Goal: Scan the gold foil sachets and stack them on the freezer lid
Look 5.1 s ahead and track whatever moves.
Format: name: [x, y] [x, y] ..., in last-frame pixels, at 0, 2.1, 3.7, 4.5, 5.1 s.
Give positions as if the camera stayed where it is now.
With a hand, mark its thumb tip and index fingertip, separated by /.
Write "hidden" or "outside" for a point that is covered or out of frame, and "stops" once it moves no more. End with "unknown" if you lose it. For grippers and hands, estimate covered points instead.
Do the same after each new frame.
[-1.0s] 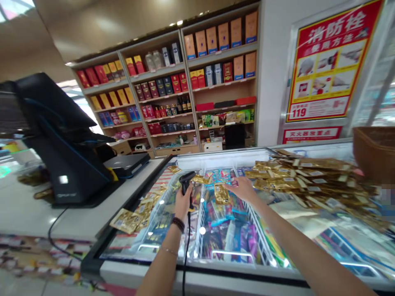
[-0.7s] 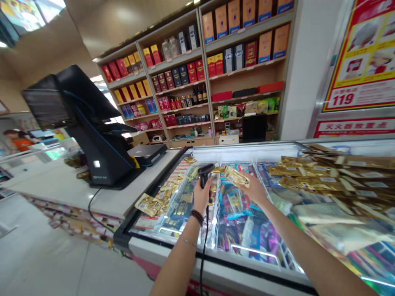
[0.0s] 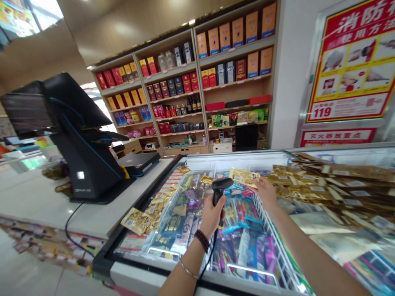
black handheld barcode scanner: [220, 188] [272, 185] [204, 183] [236, 185] [239, 186]
gold foil sachet: [207, 179] [207, 179] [225, 184] [255, 181] [256, 182]
left hand: [228, 193]/[223, 199] [288, 189]/[274, 198] [212, 184]/[208, 193] [247, 188]/[241, 196] [250, 191]/[243, 199]
right hand: [250, 177]/[254, 178] [354, 167]/[349, 162] [233, 182]/[235, 181] [257, 178]/[259, 180] [257, 178]/[258, 179]

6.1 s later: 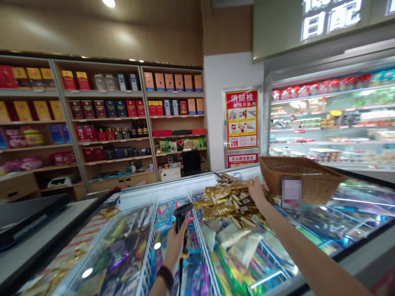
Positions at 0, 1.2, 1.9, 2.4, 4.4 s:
black handheld barcode scanner: [181, 215] [7, 279] [131, 229] [158, 221] [185, 213]
gold foil sachet: hidden outside [156, 216] [182, 204] [243, 186]
gold foil sachet: hidden [64, 258] [151, 240] hidden [155, 238]
gold foil sachet: hidden [82, 242] [154, 231] hidden [160, 228]
gold foil sachet: hidden [88, 231] [123, 224] [144, 219] [144, 219]
left hand: [191, 217]/[186, 229] [29, 271]/[27, 291] [140, 226]/[138, 238] [164, 225]/[160, 236] [193, 215]/[190, 226]

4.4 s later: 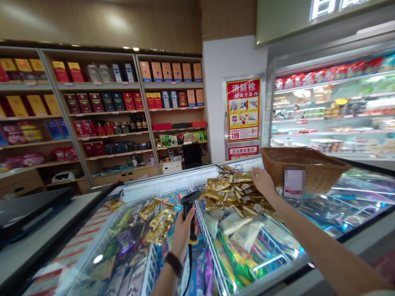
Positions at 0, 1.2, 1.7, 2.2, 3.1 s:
black handheld barcode scanner: [189, 203] [143, 222] [144, 219] [156, 219] [163, 212]
gold foil sachet: [160, 228] [170, 209] [171, 208] [171, 209] [194, 199]
left hand: [197, 205]/[194, 215] [154, 221]/[146, 233] [152, 220]/[150, 231] [163, 222]/[161, 231] [173, 215]/[168, 224]
right hand: [251, 173]/[248, 169] [176, 214]/[176, 209] [178, 204]/[183, 203] [178, 201]/[182, 202] [199, 190]/[199, 189]

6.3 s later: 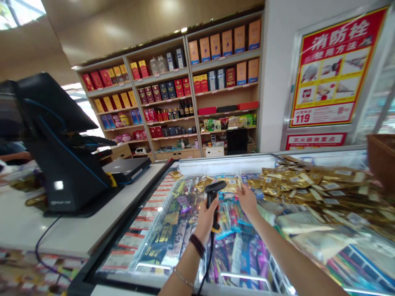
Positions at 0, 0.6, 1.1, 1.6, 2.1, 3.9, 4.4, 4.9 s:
black handheld barcode scanner: [213, 192] [231, 186] [210, 187] [184, 189] [189, 187] [217, 194] [216, 194] [217, 188]
gold foil sachet: [203, 184] [203, 184] [203, 184] [203, 184] [202, 192] [234, 189] [254, 184] [278, 178]
left hand: [221, 196]/[216, 203] [244, 191]/[235, 198] [222, 191]/[216, 197] [193, 188]/[189, 198] [196, 188]/[193, 196] [225, 200]/[220, 206] [225, 200]/[219, 205] [227, 193]/[220, 202]

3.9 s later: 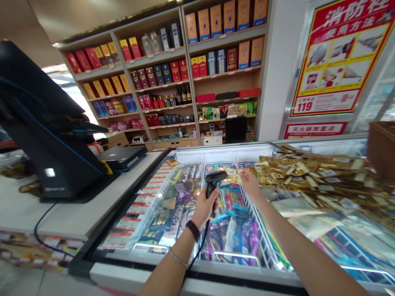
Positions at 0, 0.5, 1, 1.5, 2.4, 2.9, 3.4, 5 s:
black handheld barcode scanner: [214, 181] [213, 180] [213, 174] [226, 174] [152, 180] [148, 183] [150, 182] [220, 179]
gold foil sachet: [231, 176] [252, 171] [277, 164] hidden hidden hidden hidden hidden
gold foil sachet: [173, 163] [173, 163] [173, 163] [173, 163] [173, 163] [173, 163] [186, 172] [240, 169]
left hand: [221, 186]/[216, 192] [222, 186]/[216, 191] [224, 180]/[217, 188] [239, 178]/[230, 186] [160, 179]/[158, 190] [156, 181]/[154, 191] [158, 182]/[156, 191] [230, 183]/[224, 192]

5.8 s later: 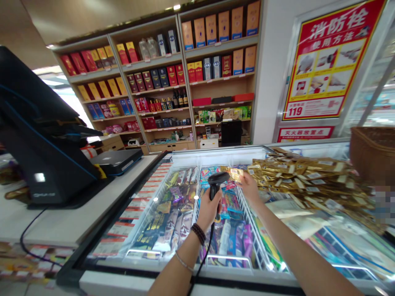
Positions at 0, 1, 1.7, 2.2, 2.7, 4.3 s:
black handheld barcode scanner: [216, 183] [213, 181] [184, 203] [190, 206] [284, 208] [272, 168]
left hand: [225, 187]/[220, 194] [221, 186]/[216, 194] [191, 212]/[189, 221] [198, 217]/[199, 223] [274, 215]/[272, 205] [214, 179]/[208, 180]

